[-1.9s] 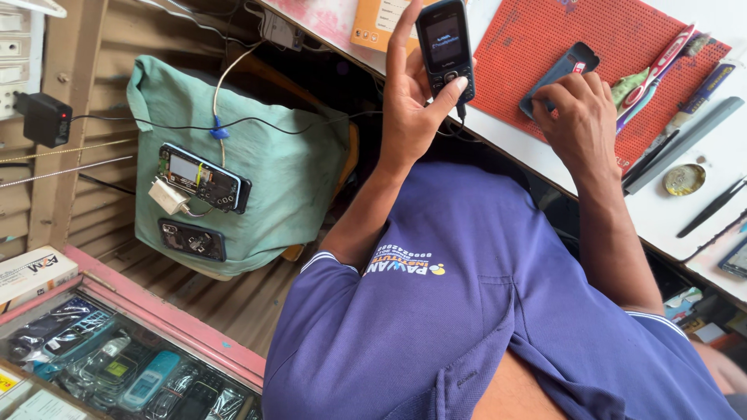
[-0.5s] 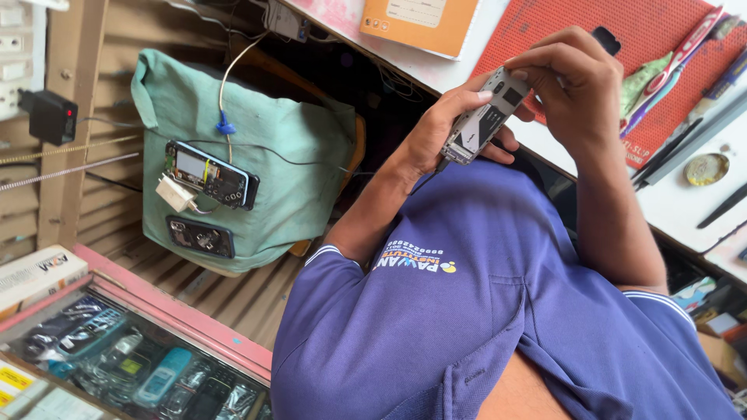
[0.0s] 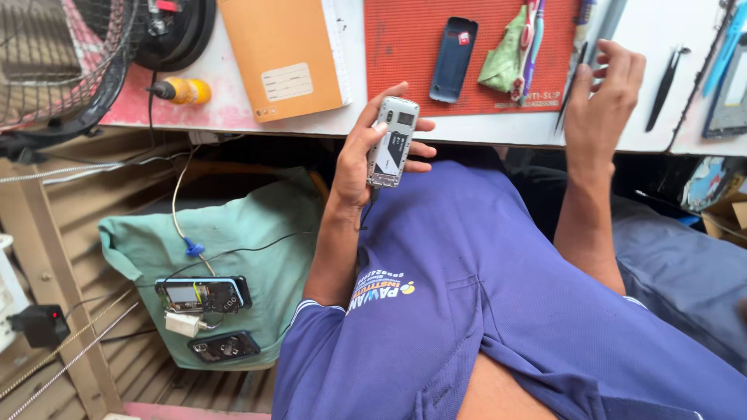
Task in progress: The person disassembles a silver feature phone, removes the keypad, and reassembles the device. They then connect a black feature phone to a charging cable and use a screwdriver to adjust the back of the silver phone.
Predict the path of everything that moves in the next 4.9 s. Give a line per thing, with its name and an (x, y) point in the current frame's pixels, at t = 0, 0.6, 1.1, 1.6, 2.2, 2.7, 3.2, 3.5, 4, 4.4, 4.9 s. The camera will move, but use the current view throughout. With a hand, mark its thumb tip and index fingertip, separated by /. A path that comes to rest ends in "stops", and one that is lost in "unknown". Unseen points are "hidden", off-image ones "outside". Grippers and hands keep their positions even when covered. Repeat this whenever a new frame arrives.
gray electric screwdriver: (609, 23) (606, 64) (527, 59) (499, 57) (489, 64) (486, 67) (486, 70) (488, 73) (493, 83) (499, 97) (487, 117)
right hand: (569, 66)/(577, 46) (605, 66)/(602, 47) (528, 80)/(517, 54) (434, 93)/(467, 51) (413, 105)/(443, 65) (415, 106)/(446, 68) (415, 111)/(440, 70) (414, 112)/(440, 70) (415, 117)/(444, 77) (412, 123)/(440, 100) (410, 132)/(436, 114)

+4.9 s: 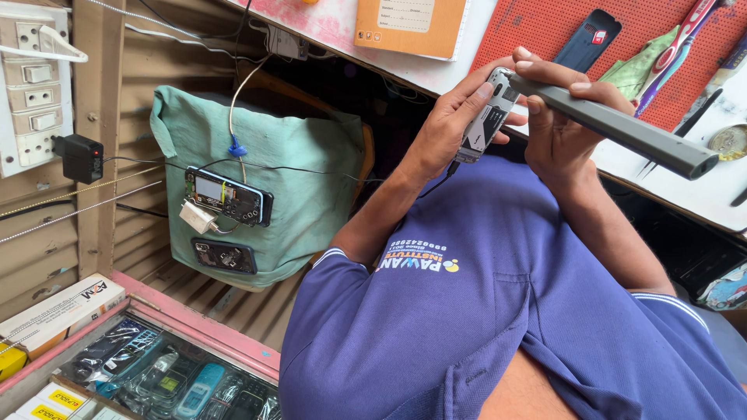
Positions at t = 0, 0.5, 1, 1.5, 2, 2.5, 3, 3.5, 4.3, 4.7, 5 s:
black and silver feature phone: (488, 115) (486, 117) (488, 117) (473, 109) (475, 111) (484, 109) (489, 112) (490, 112) (492, 113) (487, 111) (481, 124)
gray electric screwdriver: (607, 120) (599, 120) (604, 112) (681, 77) (655, 76) (659, 88) (652, 89) (653, 85) (648, 91) (645, 109) (641, 123)
left hand: (487, 81)/(513, 54) (488, 80)/(510, 51) (489, 81)/(513, 55) (461, 71)/(501, 63) (465, 71)/(505, 65) (495, 78)/(519, 56) (494, 78)/(527, 63) (493, 81)/(526, 63) (496, 86)/(525, 71) (509, 127)/(519, 80) (507, 98)/(514, 92)
right hand: (530, 102)/(572, 91) (524, 100)/(566, 88) (536, 96)/(577, 77) (618, 69)/(659, 55) (595, 78)/(629, 64) (622, 88)/(665, 68) (597, 94)/(642, 69) (590, 93)/(636, 64) (583, 95)/(631, 71) (573, 104)/(620, 84) (559, 112)/(607, 93)

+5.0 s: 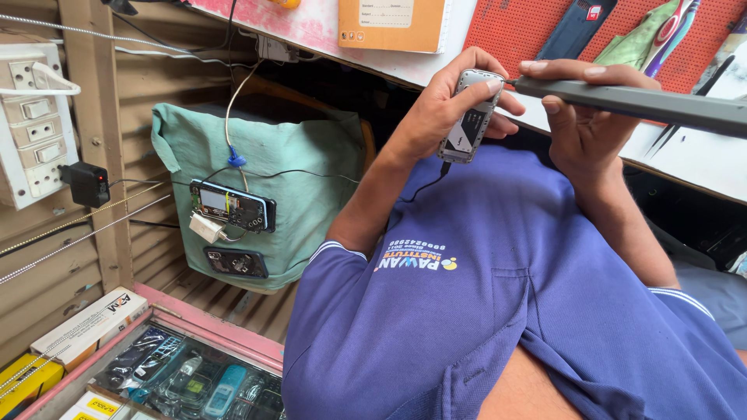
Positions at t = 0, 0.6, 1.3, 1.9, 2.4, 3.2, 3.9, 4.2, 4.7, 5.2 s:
black and silver feature phone: (470, 114) (469, 115) (472, 111) (471, 111) (470, 111) (445, 73) (447, 55) (456, 57) (471, 66) (471, 65)
gray electric screwdriver: (633, 102) (631, 107) (613, 131) (609, 132) (609, 130) (671, 65) (655, 62) (652, 65) (631, 97) (633, 94)
left hand: (495, 86)/(502, 79) (490, 82)/(504, 79) (498, 89)/(505, 70) (497, 89)/(505, 71) (497, 89)/(505, 70) (456, 13)/(469, 9) (450, 73)/(445, 1) (480, 71)/(458, 8) (503, 71)/(493, 42) (500, 74)/(492, 42)
right hand: (547, 97)/(594, 74) (540, 104)/(586, 82) (537, 104)/(582, 94) (534, 108)/(574, 96) (531, 105)/(572, 91) (607, 62)/(651, 41) (589, 61)/(623, 45) (611, 65)/(650, 43) (569, 99)/(613, 72) (565, 100)/(610, 72)

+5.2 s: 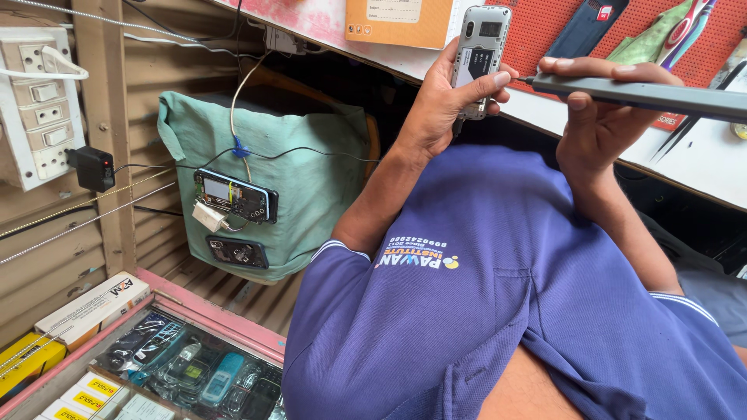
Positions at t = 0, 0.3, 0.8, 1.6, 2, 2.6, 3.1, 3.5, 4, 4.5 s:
gray electric screwdriver: (642, 96) (644, 99) (645, 98) (643, 93) (644, 91) (597, 129) (590, 124) (587, 122) (585, 121) (596, 111)
left hand: (508, 71)/(501, 39) (507, 71)/(501, 38) (508, 70)/(503, 39) (509, 73)/(503, 44) (508, 74)/(504, 42) (456, 26)/(495, 10) (454, 26)/(493, 10) (457, 28)/(489, 2) (457, 28)/(488, 4) (469, 29)/(499, 11)
right hand: (573, 100)/(620, 72) (573, 102)/(618, 75) (570, 100)/(616, 76) (573, 97)/(619, 71) (574, 102)/(617, 70) (516, 120)/(550, 102) (509, 121)/(540, 101) (507, 119)/(538, 99) (504, 119)/(534, 99) (528, 113)/(560, 91)

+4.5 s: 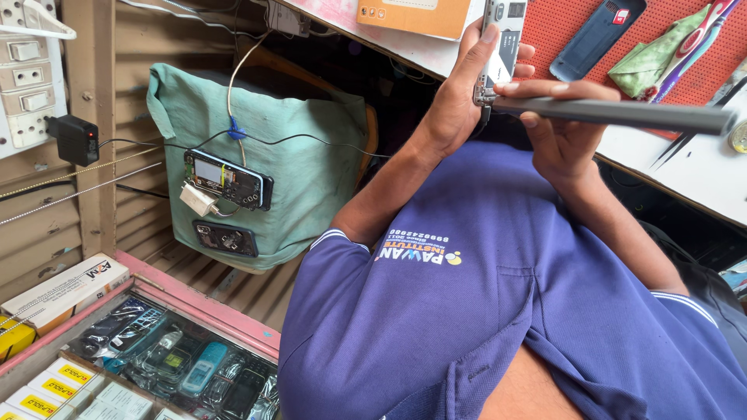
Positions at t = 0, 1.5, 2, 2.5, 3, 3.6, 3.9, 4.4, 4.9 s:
black and silver feature phone: (501, 47) (486, 43) (487, 45) (488, 45) (489, 44) (486, 45) (485, 45) (485, 47) (504, 37)
gray electric screwdriver: (609, 112) (647, 111) (636, 118) (636, 118) (632, 120) (604, 127) (598, 126) (594, 125) (682, 38)
left hand: (491, 18)/(520, 3) (498, 72)/outside (504, 69)/outside (502, 72)/outside (504, 71)/outside (501, 71)/outside (501, 68)/outside (499, 71)/outside (524, 65)/outside
right hand: (540, 110)/(576, 90) (579, 111)/(620, 90) (551, 112)/(588, 93) (551, 110)/(588, 89) (549, 111)/(584, 94) (532, 115)/(564, 99) (525, 112)/(558, 99) (532, 112)/(561, 98) (640, 71)/(669, 49)

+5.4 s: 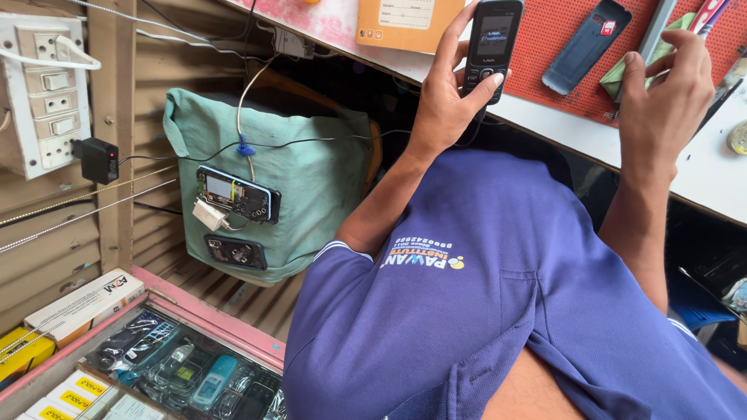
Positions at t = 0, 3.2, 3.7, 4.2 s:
black and silver feature phone: (491, 50) (599, 18) (616, 18) (659, 19)
left hand: (512, 68)/outside (663, 8)/outside (672, 8)/outside (698, 10)/outside

